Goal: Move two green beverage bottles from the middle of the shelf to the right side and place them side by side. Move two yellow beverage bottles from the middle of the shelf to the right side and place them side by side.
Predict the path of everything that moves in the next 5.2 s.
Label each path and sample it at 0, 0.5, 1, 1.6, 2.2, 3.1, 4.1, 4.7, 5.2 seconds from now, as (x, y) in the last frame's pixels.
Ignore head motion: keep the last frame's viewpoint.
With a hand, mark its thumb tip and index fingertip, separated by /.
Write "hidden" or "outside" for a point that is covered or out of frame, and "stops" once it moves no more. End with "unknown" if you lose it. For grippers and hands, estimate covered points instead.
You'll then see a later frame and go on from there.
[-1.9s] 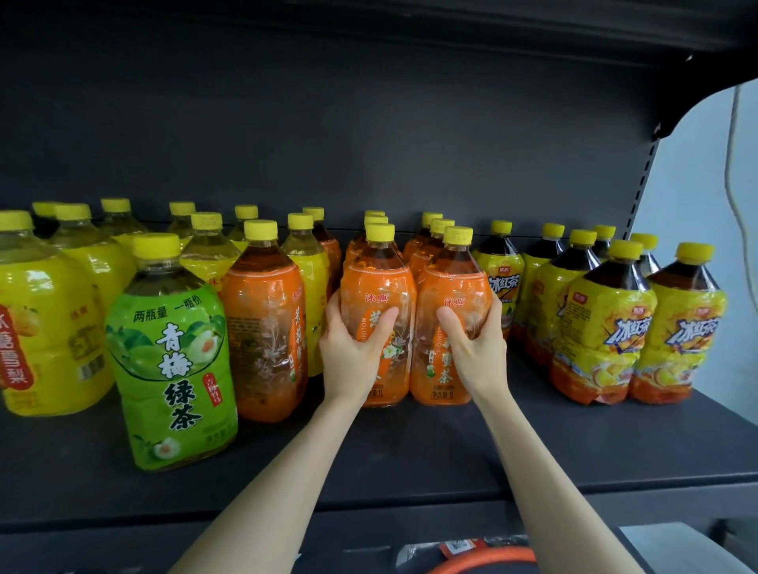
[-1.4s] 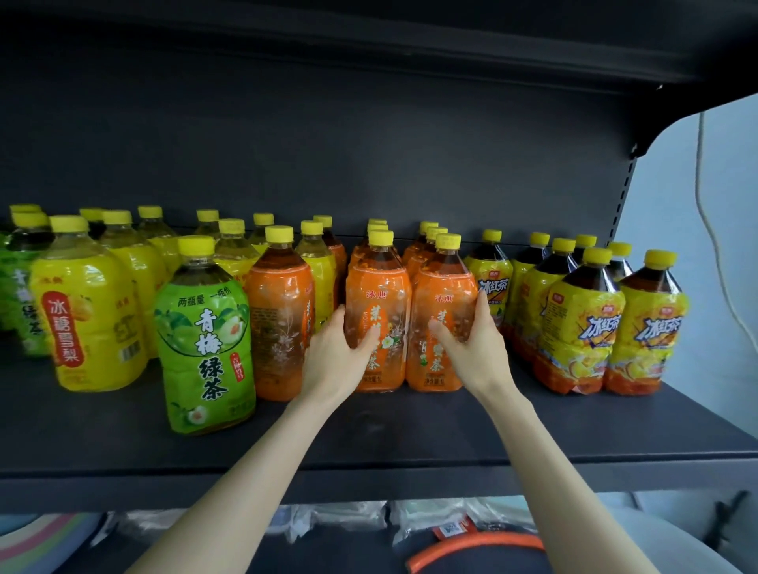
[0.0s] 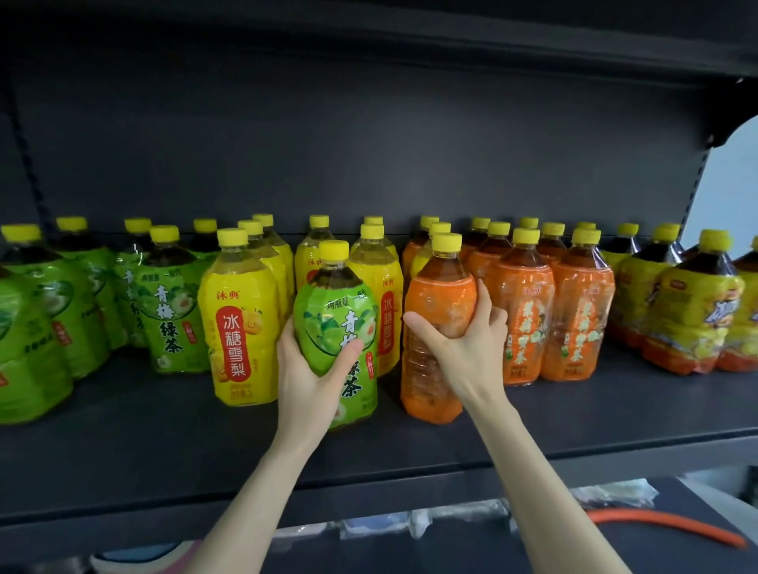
green plum tea bottle: (336, 341) (338, 342) (331, 359) (120, 372) (99, 344) (109, 325) (116, 307) stops
left hand: (361, 342)/(302, 307) (361, 341)/(307, 310) (346, 358)/(295, 317) (76, 369)/(76, 338) (86, 376)/(34, 314) (103, 353)/(29, 303) (88, 329)/(88, 264) (48, 281)/(56, 259) (184, 314)/(187, 310)
right hand: (406, 312)/(477, 275) (411, 312)/(479, 277) (410, 312)/(483, 272) (113, 324)/(134, 292) (84, 299)/(116, 276) (162, 254)/(188, 214) (168, 280)/(161, 214) (104, 250)/(122, 228) (258, 289)/(266, 288)

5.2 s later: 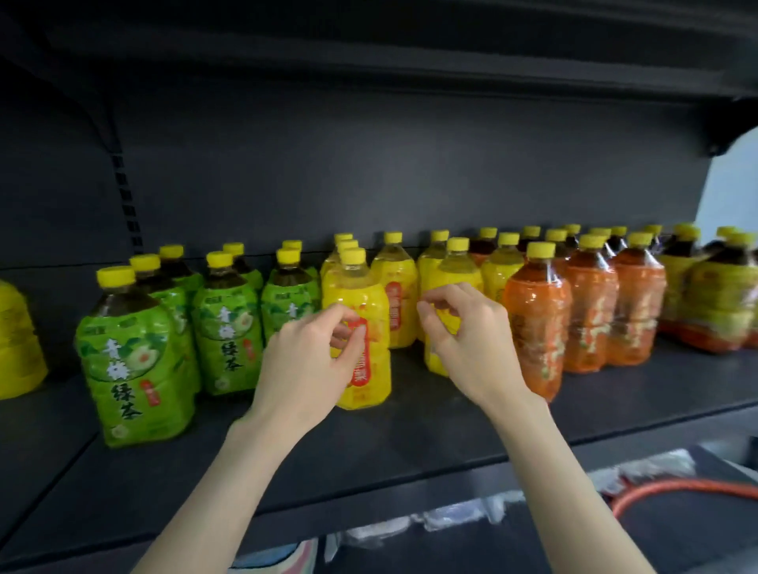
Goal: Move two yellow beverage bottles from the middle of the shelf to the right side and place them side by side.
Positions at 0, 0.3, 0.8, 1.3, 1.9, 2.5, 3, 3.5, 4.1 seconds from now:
orange jasmine tea bottle: (535, 328) (535, 328) (531, 331) (530, 324) (532, 324) (533, 323) (532, 324) (508, 327) (472, 327)
yellow pear drink bottle: (454, 305) (454, 305) (454, 305) (461, 310) (469, 306) (470, 302) (470, 301) (525, 287) (525, 287)
yellow pear drink bottle: (503, 284) (503, 284) (503, 284) (503, 284) (503, 284) (503, 284) (503, 284) (503, 284) (513, 300)
left hand: (364, 325)/(361, 321) (502, 344)/(498, 341) (555, 346)/(498, 305) (482, 309)/(428, 285) (472, 306)/(438, 286) (467, 302)/(434, 281) (461, 304)/(431, 283) (523, 298)/(483, 282) (493, 301)/(439, 285)
right hand: (421, 300)/(419, 298) (559, 318)/(551, 316) (559, 315)/(542, 297) (544, 313)/(547, 295) (554, 313)/(548, 294) (553, 314)/(549, 298) (552, 315)/(548, 298) (535, 311)/(513, 302) (498, 294)/(532, 265)

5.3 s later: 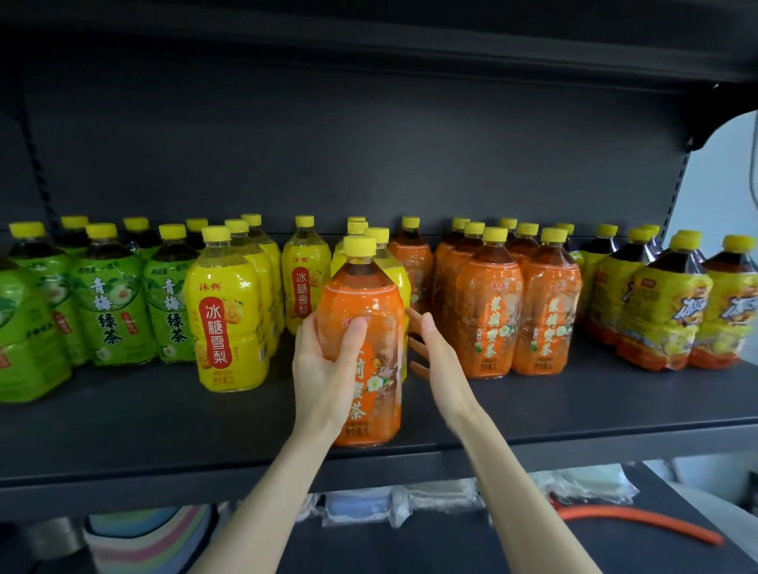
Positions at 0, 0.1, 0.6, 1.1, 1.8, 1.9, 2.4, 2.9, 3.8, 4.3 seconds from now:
orange jasmine tea bottle: (361, 350) (370, 350) (438, 338) (437, 324) (415, 300) (415, 298) (414, 293) stops
yellow pear drink bottle: (384, 308) (384, 308) (375, 317) (347, 317) (346, 316) (346, 315) (349, 315) (349, 316) (369, 311) (365, 311)
left hand: (358, 323)/(339, 303) (358, 316)/(342, 297) (370, 302)/(326, 284) (350, 313)/(313, 287) (347, 316)/(320, 293) (348, 318)/(321, 293) (351, 317)/(323, 293) (349, 318)/(323, 292) (353, 307)/(343, 289) (349, 307)/(341, 288)
right hand: (418, 314)/(396, 307) (412, 318)/(400, 308) (434, 328)/(450, 301) (424, 327)/(467, 306) (405, 311)/(444, 291) (405, 309)/(442, 289) (408, 305)/(443, 283) (410, 305)/(441, 285) (377, 306)/(384, 285) (373, 307)/(381, 286)

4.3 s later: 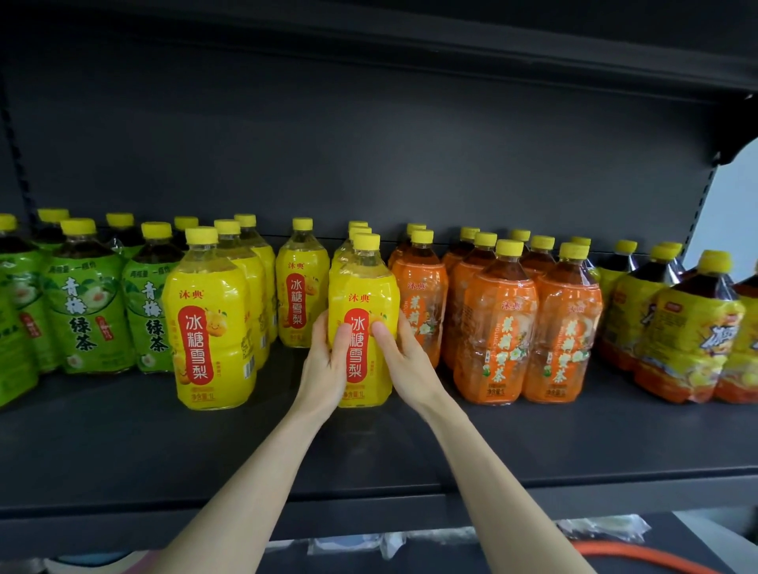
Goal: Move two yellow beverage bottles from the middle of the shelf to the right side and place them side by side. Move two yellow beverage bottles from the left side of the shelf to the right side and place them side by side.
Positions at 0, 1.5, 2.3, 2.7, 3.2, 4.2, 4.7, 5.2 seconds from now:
left hand: (346, 323)/(338, 300) outside/(11, 330) outside outside outside outside outside outside
right hand: (372, 324)/(382, 299) (122, 311)/(136, 295) outside outside outside outside outside outside

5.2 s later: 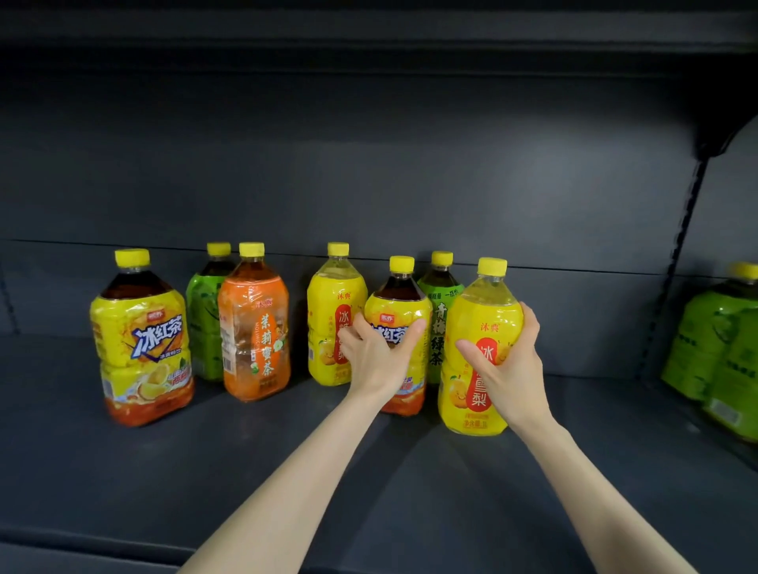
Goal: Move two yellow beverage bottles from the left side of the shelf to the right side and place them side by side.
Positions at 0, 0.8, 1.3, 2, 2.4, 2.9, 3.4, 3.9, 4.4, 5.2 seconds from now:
yellow pear drink bottle: (482, 355) (482, 354) (483, 376) outside hidden hidden outside outside outside outside
yellow pear drink bottle: (338, 320) (334, 335) (357, 382) (621, 484) outside outside outside outside outside outside
left hand: (419, 317)/(352, 304) (345, 305)/(307, 269) (367, 363)/(309, 305) (651, 447)/(606, 403) unknown
right hand: (458, 339)/(514, 297) (459, 340)/(511, 300) (462, 368)/(521, 309) outside unknown

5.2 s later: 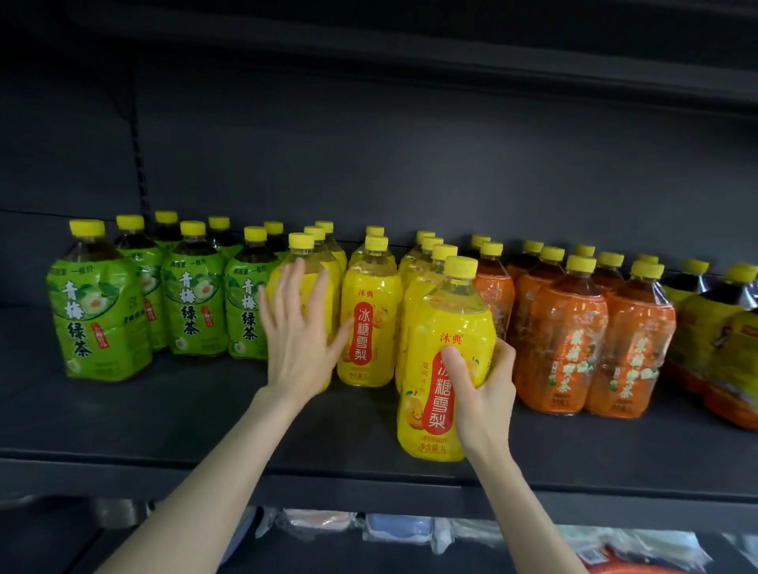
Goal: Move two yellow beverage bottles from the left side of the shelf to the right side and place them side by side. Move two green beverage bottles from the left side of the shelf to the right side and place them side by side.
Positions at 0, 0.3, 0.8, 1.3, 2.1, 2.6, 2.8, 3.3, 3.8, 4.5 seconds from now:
yellow pear drink bottle: (447, 367) (402, 365) (360, 345) (361, 336) (366, 325) (365, 326) (365, 326) (365, 326) hidden hidden
left hand: (358, 314)/(322, 266) (312, 302)/(264, 273) (307, 311)/(278, 294) (305, 310)/(277, 292) (310, 315)/(280, 297) (309, 314)/(278, 298) (302, 331)/(282, 313) (26, 284)/(38, 272) outside outside
right hand: (444, 352)/(472, 327) (394, 349)/(428, 327) (346, 319)/(401, 313) (336, 347)/(402, 324) (345, 333)/(396, 325) (343, 337)/(391, 334) (361, 340)/(393, 325) (121, 273)/(148, 262) outside outside

